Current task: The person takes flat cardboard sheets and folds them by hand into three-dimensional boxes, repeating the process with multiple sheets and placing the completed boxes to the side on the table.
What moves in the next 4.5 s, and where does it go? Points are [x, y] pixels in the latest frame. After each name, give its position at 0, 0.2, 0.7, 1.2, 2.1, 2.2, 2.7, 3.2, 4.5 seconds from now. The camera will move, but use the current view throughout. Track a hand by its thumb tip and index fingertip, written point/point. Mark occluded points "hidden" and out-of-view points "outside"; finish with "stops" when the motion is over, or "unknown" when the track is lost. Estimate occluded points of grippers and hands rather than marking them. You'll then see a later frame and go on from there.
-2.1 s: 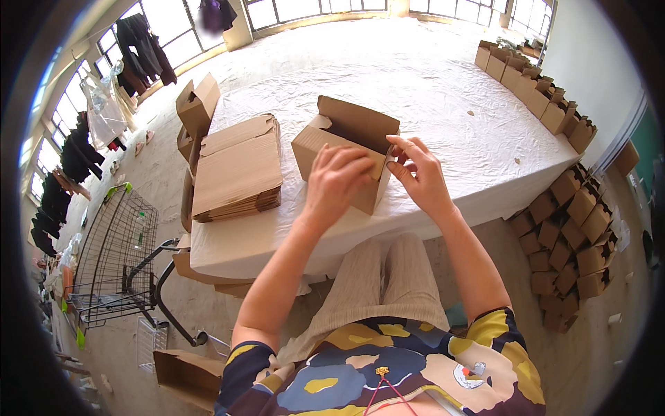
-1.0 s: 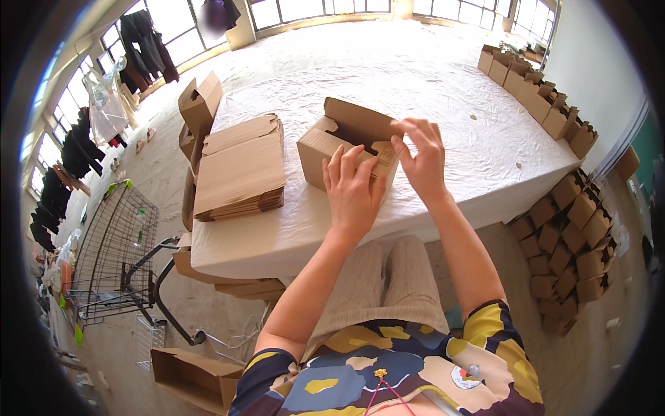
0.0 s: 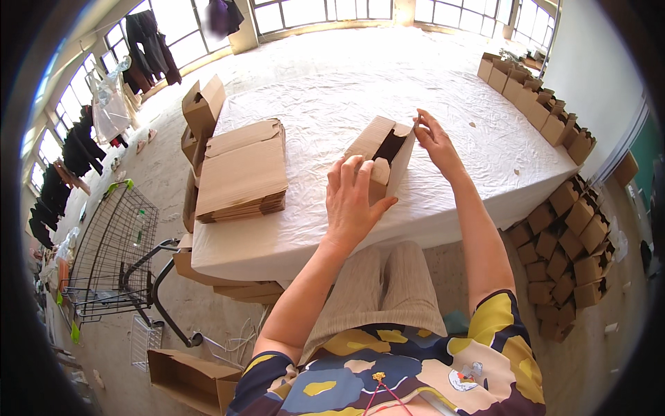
brown cardboard box: [378, 161] [381, 168] [372, 172] [372, 173] [352, 173] [352, 177] [353, 179] [348, 180] [348, 180]
left hand: [384, 198]/[371, 167] [355, 182]/[348, 162] [340, 160]/[337, 155] [340, 166]/[345, 160] [314, 129]/[313, 124] [312, 131]/[311, 126] [337, 159]/[344, 160] [343, 158]/[346, 161] [357, 164]/[349, 160]
right hand: [416, 127]/[417, 112] [412, 135]/[418, 113] [414, 148]/[412, 147] [407, 154]/[404, 142] [390, 170]/[393, 154] [383, 176]/[387, 158] [383, 174]/[377, 163] [358, 182]/[352, 180] [366, 172]/[365, 170]

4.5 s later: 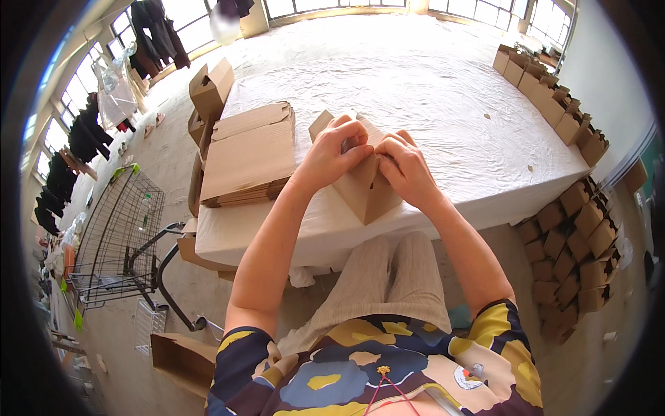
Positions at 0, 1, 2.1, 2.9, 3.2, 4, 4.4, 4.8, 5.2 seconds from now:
brown cardboard box: [359, 166] [357, 166] [370, 108] [361, 159] [379, 147] [367, 156] [369, 149] [366, 148] [366, 144]
left hand: [370, 151]/[361, 146] [336, 143]/[341, 137] [319, 145]/[317, 110] [328, 157]/[309, 129] [308, 132]/[313, 107] [377, 183]/[375, 154] [375, 179]/[375, 172] [374, 173]/[378, 171] [372, 164]/[374, 155]
right hand: [379, 159]/[379, 157] [381, 149]/[377, 138] [421, 151]/[415, 147] [399, 161]/[411, 124] [424, 121]/[424, 132] [398, 138]/[404, 129] [401, 125]/[409, 111] [392, 151]/[390, 117] [401, 113]/[402, 116]

